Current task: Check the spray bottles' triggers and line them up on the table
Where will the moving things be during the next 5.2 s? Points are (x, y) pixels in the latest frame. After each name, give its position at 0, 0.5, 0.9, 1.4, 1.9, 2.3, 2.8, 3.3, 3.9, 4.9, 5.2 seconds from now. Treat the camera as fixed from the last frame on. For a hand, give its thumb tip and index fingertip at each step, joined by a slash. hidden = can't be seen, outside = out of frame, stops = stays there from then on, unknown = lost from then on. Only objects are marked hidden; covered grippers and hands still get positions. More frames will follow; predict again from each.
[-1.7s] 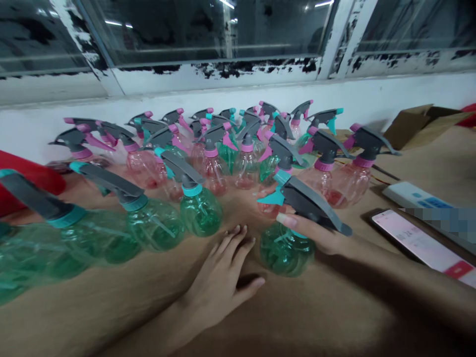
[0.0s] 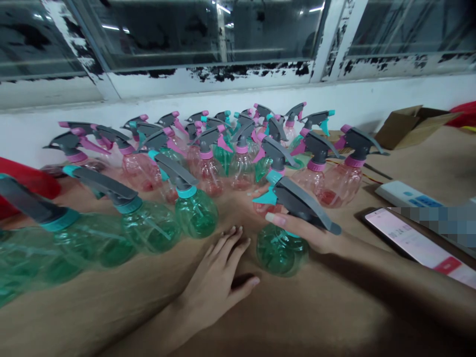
right hand: (266, 220)/(261, 199) (266, 222)/(256, 195) (265, 220)/(253, 199) (266, 217)/(261, 206) (267, 216)/(262, 200) (265, 216)/(261, 201) (266, 217)/(261, 201) (267, 217)/(261, 200) (266, 217)/(261, 200) (270, 254)/(269, 218) (288, 265)/(283, 196)

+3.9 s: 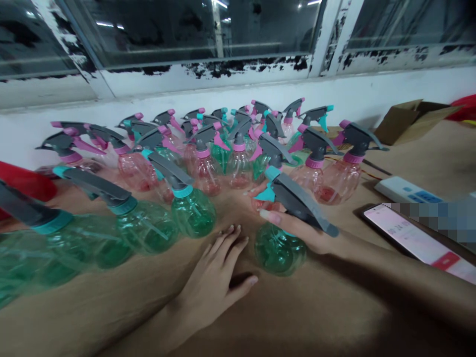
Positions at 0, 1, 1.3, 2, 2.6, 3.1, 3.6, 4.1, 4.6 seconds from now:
green spray bottle with teal trigger: (283, 229) (282, 237) (281, 236) (243, 208) (234, 193) (230, 193) stops
pink spray bottle with pink trigger: (268, 176) (268, 176) (268, 176) (268, 176) (268, 176) (268, 176) (268, 176) (282, 200) (310, 245)
left hand: (254, 277)/(248, 241) (253, 276)/(247, 241) (254, 275)/(247, 241) (234, 287)/(231, 261) (235, 288)/(232, 260) (234, 288)/(232, 261) (233, 287)/(231, 260) (242, 285)/(247, 256) (302, 275)/(287, 223)
right hand: (262, 217)/(257, 199) (266, 254)/(266, 217) (286, 265)/(280, 195) (237, 221)/(248, 198) (227, 199)/(236, 189) (236, 201)/(245, 180) (273, 184)/(284, 171) (277, 205)/(287, 185) (309, 262)/(314, 220)

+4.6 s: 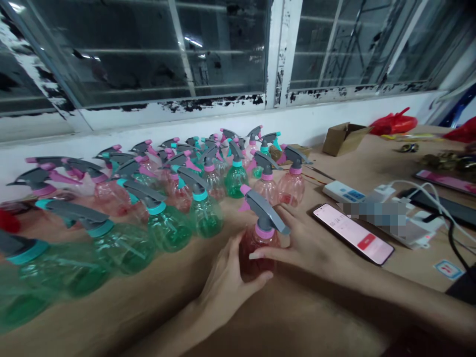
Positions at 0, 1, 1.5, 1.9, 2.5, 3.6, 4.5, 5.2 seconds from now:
pink spray bottle with pink trigger: (263, 243) (261, 227) (258, 221) (256, 221) (259, 223) (262, 226) (262, 225) hidden
left hand: (263, 271)/(248, 229) (247, 278)/(243, 239) (246, 275)/(240, 240) (247, 276)/(241, 243) stops
right hand: (255, 254)/(263, 222) (247, 211)/(250, 207) (248, 206)/(251, 206) (249, 207)/(249, 207) (252, 209)/(252, 210) (254, 209)/(255, 214) (254, 213)/(251, 211) unknown

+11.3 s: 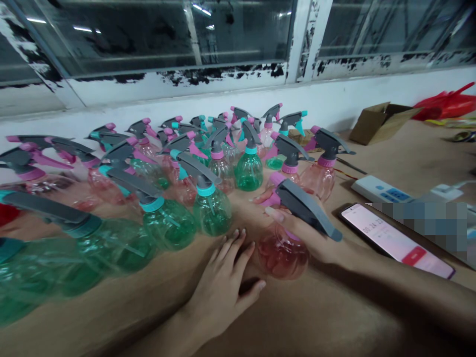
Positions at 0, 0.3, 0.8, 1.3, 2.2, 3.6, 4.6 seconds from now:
pink spray bottle with pink trigger: (286, 235) (286, 235) (287, 234) (286, 234) (286, 234) (290, 239) (251, 196)
left hand: (261, 281)/(255, 247) (260, 282)/(254, 247) (261, 282)/(254, 247) (260, 282)/(254, 247) (260, 281)/(254, 247) (259, 280)/(253, 246) (253, 274)/(246, 250)
right hand: (266, 220)/(282, 217) (266, 216)/(269, 212) (272, 213)/(271, 213) (268, 219)/(269, 208) (269, 217)/(266, 209) (278, 232)/(271, 217) (252, 203)/(260, 186)

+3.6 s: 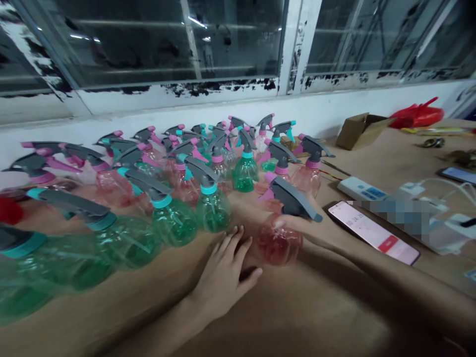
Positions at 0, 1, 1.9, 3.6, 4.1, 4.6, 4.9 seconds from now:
pink spray bottle with pink trigger: (282, 227) (249, 194) (244, 186) stops
pink spray bottle with pink trigger: (280, 177) (280, 177) (280, 179) (245, 247) (249, 239) (249, 237) (248, 235)
left hand: (257, 270)/(251, 240) (251, 264)/(245, 244) (252, 263)/(262, 249) (238, 296)/(226, 243) (232, 292)/(226, 249) stops
right hand: (271, 221)/(266, 210) (250, 200)/(256, 185) (277, 179)/(285, 169) (227, 227)/(223, 215) (233, 223)/(225, 217) unknown

